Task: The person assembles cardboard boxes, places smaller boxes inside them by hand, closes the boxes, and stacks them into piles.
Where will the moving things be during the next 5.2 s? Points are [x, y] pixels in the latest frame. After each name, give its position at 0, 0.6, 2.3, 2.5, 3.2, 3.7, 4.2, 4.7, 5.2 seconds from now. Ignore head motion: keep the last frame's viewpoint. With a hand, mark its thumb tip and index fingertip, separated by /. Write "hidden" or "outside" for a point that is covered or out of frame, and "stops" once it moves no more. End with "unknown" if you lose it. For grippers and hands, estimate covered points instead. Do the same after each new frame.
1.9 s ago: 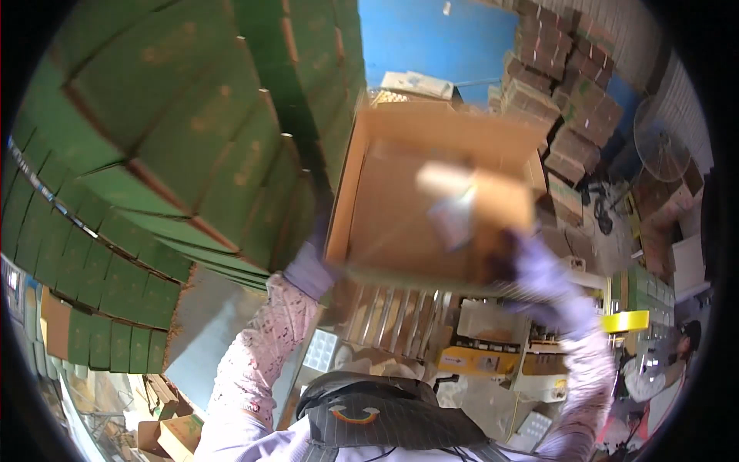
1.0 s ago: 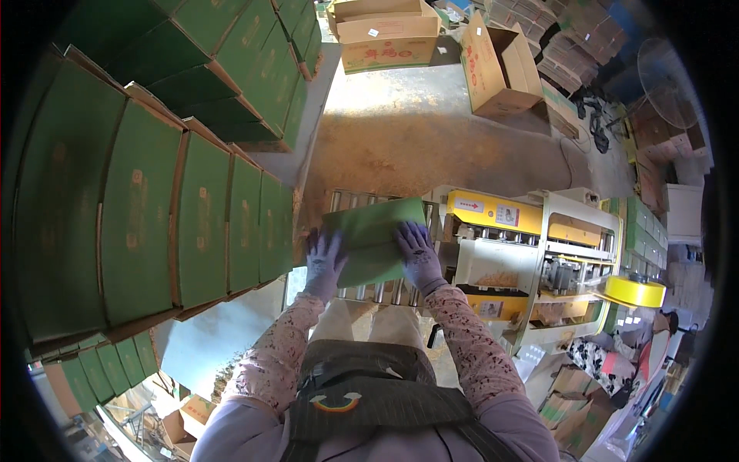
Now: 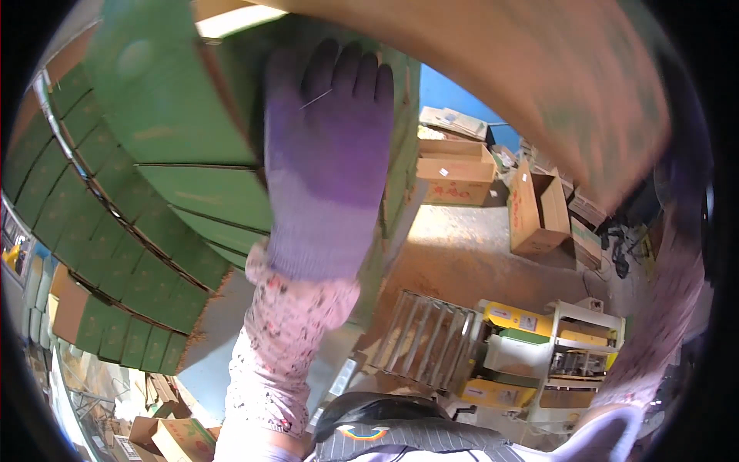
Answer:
green cardboard box: [485, 75] [421, 352] [517, 325] [517, 325] hidden hidden hidden hidden hidden
green cardboard box: [173, 81] hidden [378, 132] [425, 160] [498, 232] [422, 346] [430, 333] hidden hidden
green cardboard box: [208, 191] [208, 191] [208, 191] [208, 191] [208, 191] [212, 164] [217, 137] [223, 111] [459, 294]
left hand: [298, 85]/[355, 59] [393, 345]/[396, 334] [394, 209]/[394, 197] [426, 244]/[422, 226] [415, 259]/[421, 246] [400, 352]/[401, 345] [402, 331]/[399, 321] [402, 261]/[393, 236] [392, 295]/[396, 283]

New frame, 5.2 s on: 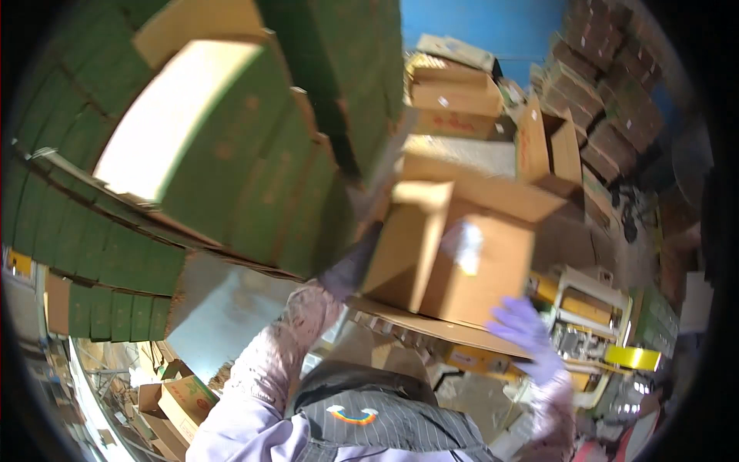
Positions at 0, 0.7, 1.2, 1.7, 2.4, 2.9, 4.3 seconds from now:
green cardboard box: [450, 254] [414, 288] [480, 297] hidden hidden hidden hidden
green cardboard box: [191, 133] [191, 133] [191, 133] [451, 213] [421, 287] [479, 302] hidden
green cardboard box: [256, 185] [256, 185] [256, 185] [256, 185] [256, 185] [256, 185] [419, 291]
left hand: [371, 246]/[379, 231] [389, 287]/[386, 266] [419, 279]/[422, 264] [345, 245]/[361, 225] [392, 258]/[391, 233] [434, 296]/[432, 278] [393, 304]/[397, 282]
right hand: [505, 351]/[495, 320] [454, 295]/[461, 274] [323, 241]/[333, 158] [523, 333]/[524, 283] [461, 304]/[480, 280] [420, 281]/[428, 251] [449, 307]/[450, 282]

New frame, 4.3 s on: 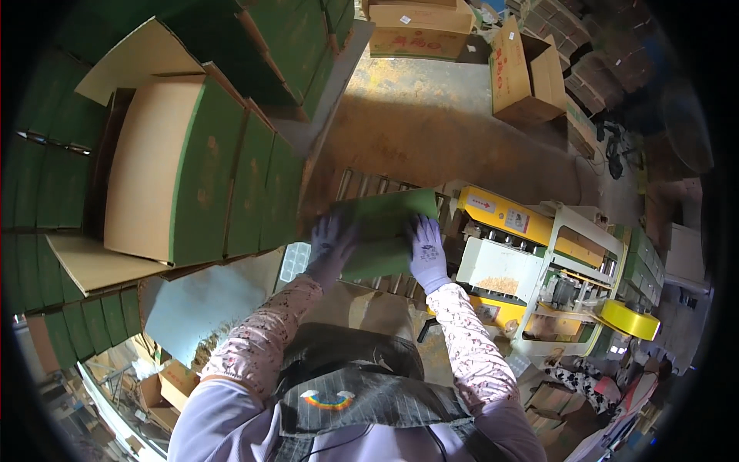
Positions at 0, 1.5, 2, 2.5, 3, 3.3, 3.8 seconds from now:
green cardboard box: [381, 234] [530, 250] hidden hidden hidden hidden hidden
green cardboard box: [167, 173] [390, 236] [434, 244] [478, 244] [517, 243] hidden hidden
green cardboard box: [248, 187] [248, 187] [248, 187] [335, 191] [378, 248] [379, 243] [431, 244]
left hand: [354, 251]/[356, 226] [357, 205]/[360, 178] [397, 231]/[383, 216] [276, 214]/[303, 196] [357, 255]/[358, 242] [354, 227]/[354, 206] [395, 241]/[389, 229]
right hand: [418, 249]/[416, 220] [422, 246]/[452, 227] [409, 253]/[415, 224] [391, 300]/[367, 270] [404, 296]/[412, 265] [411, 248]/[442, 216] [415, 263]/[428, 237]

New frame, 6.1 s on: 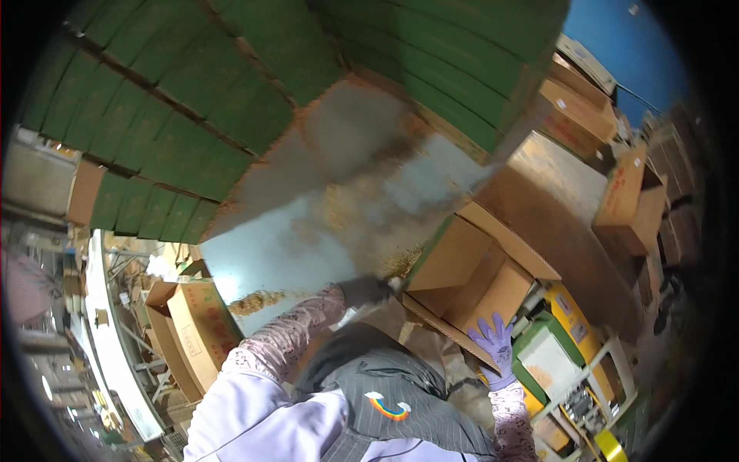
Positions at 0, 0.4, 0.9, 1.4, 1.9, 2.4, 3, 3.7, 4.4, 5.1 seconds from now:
green cardboard box: [473, 283] [488, 295] [494, 297] [517, 337] hidden hidden hidden hidden hidden hidden
stack of green cardboard boxes: [450, 75] [450, 75] [450, 75] [450, 75] [470, 63] [403, 96] [416, 182] stops
green cardboard box: hidden hidden hidden hidden hidden hidden hidden hidden [482, 294] [518, 341]
green cardboard box: hidden hidden hidden outside outside [405, 37] [342, 20] stops
green cardboard box: hidden hidden hidden outside [469, 20] [403, 103] [369, 106] stops
left hand: [398, 294]/[399, 297] [472, 296]/[479, 288] [457, 285]/[464, 279] [410, 106]/[402, 82] [395, 72]/[395, 69] [330, 130]/[334, 123] unknown
right hand: [466, 337]/[463, 324] [487, 332]/[514, 318] [492, 325]/[506, 302] [532, 149]/[532, 135] [505, 146]/[504, 132] [445, 195]/[471, 182] unknown

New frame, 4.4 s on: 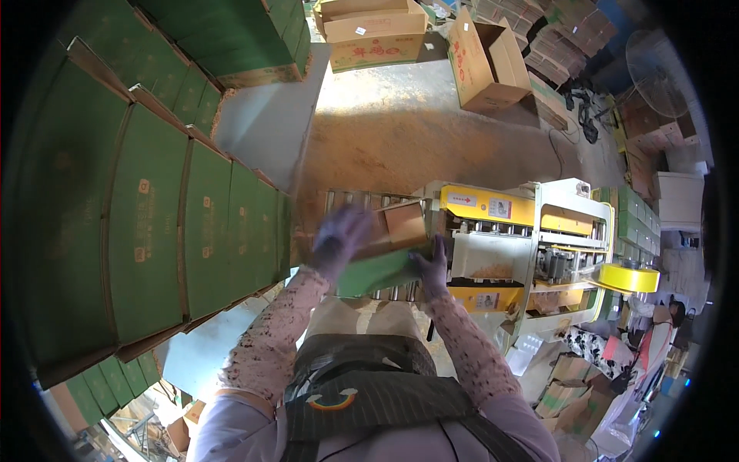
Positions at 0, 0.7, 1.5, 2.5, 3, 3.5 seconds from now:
green cardboard box: [381, 248] [431, 274] hidden hidden hidden hidden
green cardboard box: hidden hidden [406, 179] [423, 244] [489, 231] [489, 231]
left hand: [359, 248]/[365, 227] [414, 227]/[412, 193] [320, 224]/[318, 195] [397, 250]/[390, 230] unknown
right hand: [409, 262]/[429, 235] [346, 197]/[344, 115] [499, 248]/[462, 228] [406, 257]/[412, 225] unknown

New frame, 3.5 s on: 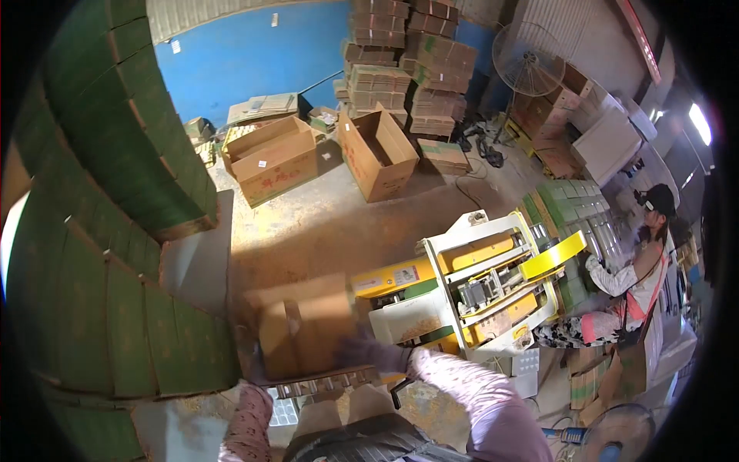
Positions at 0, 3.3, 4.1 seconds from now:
green cardboard box: [78, 318] [67, 289] [315, 353]
left hand: [261, 350]/[259, 342] [149, 329]/[160, 306] [299, 374]/[295, 359]
right hand: [366, 352]/[340, 355] [85, 396]/[75, 360] [356, 377]/[353, 353]

